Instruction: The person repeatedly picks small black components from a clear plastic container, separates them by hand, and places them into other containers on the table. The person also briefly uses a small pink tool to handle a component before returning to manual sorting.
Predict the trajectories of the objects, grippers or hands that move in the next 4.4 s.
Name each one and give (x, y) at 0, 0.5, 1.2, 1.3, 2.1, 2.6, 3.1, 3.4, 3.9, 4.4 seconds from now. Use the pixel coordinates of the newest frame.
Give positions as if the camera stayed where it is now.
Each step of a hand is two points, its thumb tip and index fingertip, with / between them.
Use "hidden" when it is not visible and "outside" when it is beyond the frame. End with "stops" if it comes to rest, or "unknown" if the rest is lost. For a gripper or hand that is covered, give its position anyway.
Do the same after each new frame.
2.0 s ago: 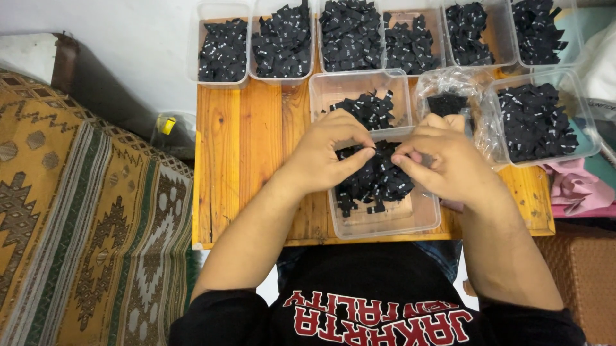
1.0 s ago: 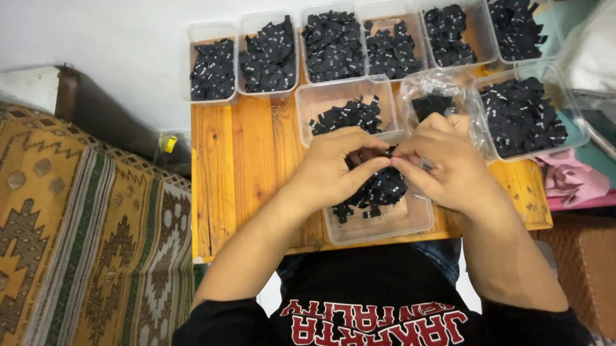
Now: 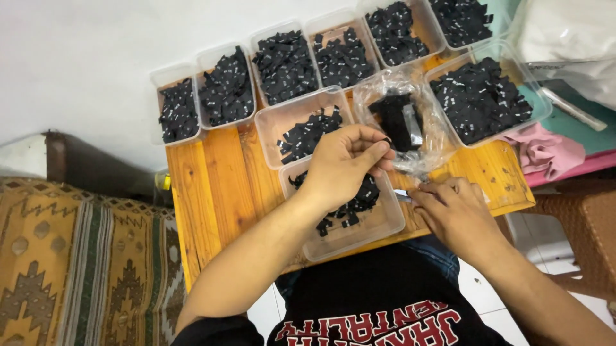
pink thread snips: (412, 199) (423, 209) (433, 179) (432, 178) (429, 178) (429, 178) (428, 177) (443, 176) (495, 179) (480, 202)
small black fabric label: (388, 141) (396, 139) (412, 145) (412, 147) (410, 148) (410, 149) (410, 148) (410, 147) (401, 147) (402, 150)
left hand: (386, 147)/(389, 146) (395, 145)/(400, 140) (409, 148)/(415, 150) (412, 150)/(415, 151) (410, 151)/(413, 152) (413, 153)/(414, 153) (409, 151)/(412, 152) (411, 152)/(413, 155) (398, 151)/(401, 147) (397, 154)/(407, 149)
right hand: (415, 213)/(412, 193) (429, 225)/(423, 202) (431, 189)/(426, 178) (428, 190)/(423, 180) (426, 186)/(423, 176) (426, 183)/(421, 175) (426, 181)/(419, 174) (446, 182)/(432, 177) (454, 185)/(482, 191) (452, 194)/(468, 202)

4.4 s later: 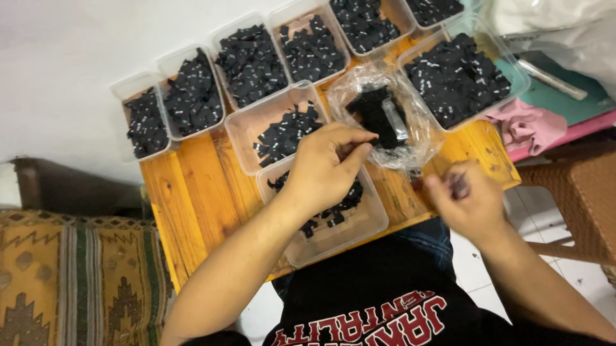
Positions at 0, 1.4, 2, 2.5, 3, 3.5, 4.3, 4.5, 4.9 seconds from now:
pink thread snips: (458, 185) (398, 205) stops
left hand: (368, 146)/(378, 139) (280, 145)/(281, 131) (280, 147)/(284, 136) (381, 179)/(395, 182) (372, 179)/(382, 184) (370, 181)/(374, 192) (374, 182)/(371, 193) (375, 184)/(377, 186) (373, 185)/(380, 180)
right hand: (432, 179)/(448, 185) (427, 179)/(435, 182) (425, 172)/(443, 161) (414, 176)/(429, 170) (407, 182)/(412, 176) (453, 152)/(454, 155) (459, 156)/(450, 152) (441, 160)/(441, 158) (430, 159)/(433, 158)

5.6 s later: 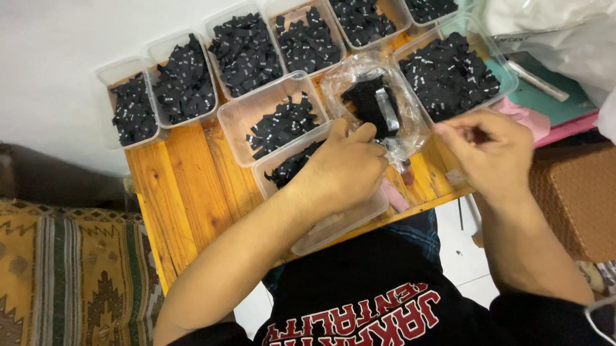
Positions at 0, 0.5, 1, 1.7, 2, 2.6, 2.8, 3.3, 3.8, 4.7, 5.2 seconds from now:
pink thread snips: (394, 196) (394, 196) (394, 196) (338, 197) (314, 217) stops
small black fabric label: hidden hidden hidden hidden hidden hidden hidden (283, 160) (282, 155) (292, 127) hidden
left hand: (377, 167)/(365, 180) (367, 177)/(373, 175) (239, 160)/(223, 176) (232, 152)/(222, 165) (227, 148)/(226, 158) (225, 150)/(230, 152) (227, 148)/(229, 149) (268, 172)/(268, 164) (269, 160)/(274, 165) (291, 143)/(287, 113) (284, 126)/(277, 111)
right hand: (437, 127)/(443, 132) (427, 138)/(421, 133) (397, 171)/(402, 172) (371, 195)/(365, 174) (304, 165)/(298, 162) (321, 160)/(327, 167) (325, 164)/(327, 163) (304, 165)/(304, 165) (299, 158)/(299, 158) (304, 125)/(301, 124) (328, 160)/(328, 156)

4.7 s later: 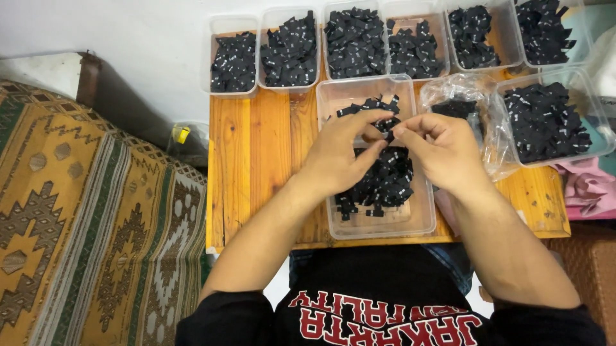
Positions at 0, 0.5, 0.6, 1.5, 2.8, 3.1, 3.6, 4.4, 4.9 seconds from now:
small black fabric label: hidden hidden hidden hidden hidden (390, 156) (367, 124) hidden hidden
left hand: (386, 144)/(394, 115) (376, 127)/(374, 111) (378, 129)/(378, 118) (382, 163)/(382, 148) (371, 134)/(377, 128) (384, 166)/(383, 159) (368, 127)/(371, 122) (372, 134)/(375, 128) (377, 166)/(378, 159)
right hand: (399, 132)/(394, 129) (400, 171)/(400, 168) (401, 175)/(404, 177) (393, 154)/(395, 153) (404, 179)/(409, 177) (399, 157)/(398, 159) (390, 159)/(382, 151) (385, 171)/(386, 163) (392, 163)/(389, 155)

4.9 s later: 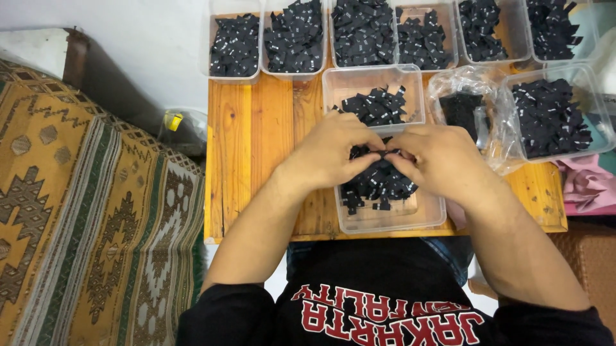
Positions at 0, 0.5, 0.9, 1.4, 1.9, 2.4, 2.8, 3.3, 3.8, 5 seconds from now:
small black fabric label: (384, 153) (364, 112) hidden hidden hidden hidden hidden hidden hidden hidden
small black fabric label: hidden hidden hidden hidden (377, 154) (395, 142) (397, 108) hidden hidden hidden
left hand: (380, 159)/(382, 152) (366, 114)/(367, 108) (365, 110)/(374, 99) (365, 113)/(375, 105) (371, 160)/(377, 147) (371, 152)/(379, 140) (371, 151)/(376, 138) (372, 148)/(380, 133) (374, 154)/(381, 136) (369, 147)/(375, 126)
right hand: (393, 157)/(390, 148) (395, 153)/(390, 139) (378, 157)/(369, 149) (374, 153)/(375, 150) (391, 155)/(387, 157) (404, 140)/(400, 141) (399, 116)/(398, 111) (383, 157)/(385, 143) (388, 146)/(389, 141) (395, 111)/(401, 101)

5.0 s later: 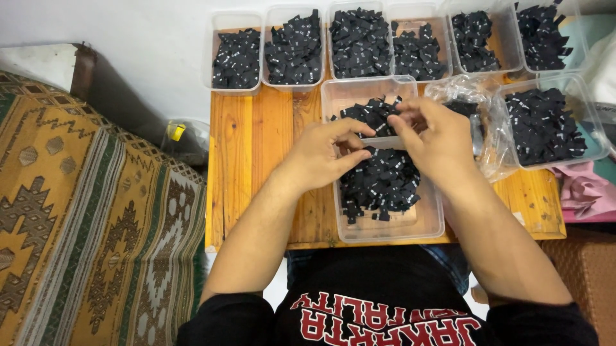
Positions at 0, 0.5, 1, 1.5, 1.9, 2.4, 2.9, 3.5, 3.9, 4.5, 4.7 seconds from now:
small black fabric label: hidden (376, 151) (386, 142) (393, 132) (395, 118) hidden hidden hidden hidden hidden hidden
small black fabric label: hidden hidden hidden hidden hidden hidden (384, 146) (397, 127) (395, 115) hidden hidden
right hand: (393, 120)/(398, 110) (386, 150)/(385, 147) (391, 137)/(387, 144) (398, 129)/(395, 134) (397, 119)/(397, 119) (392, 133)/(390, 133) (395, 148)/(391, 150) (398, 137)/(395, 131) (397, 119)/(399, 120) (382, 148)/(379, 141) (381, 152)/(378, 149)

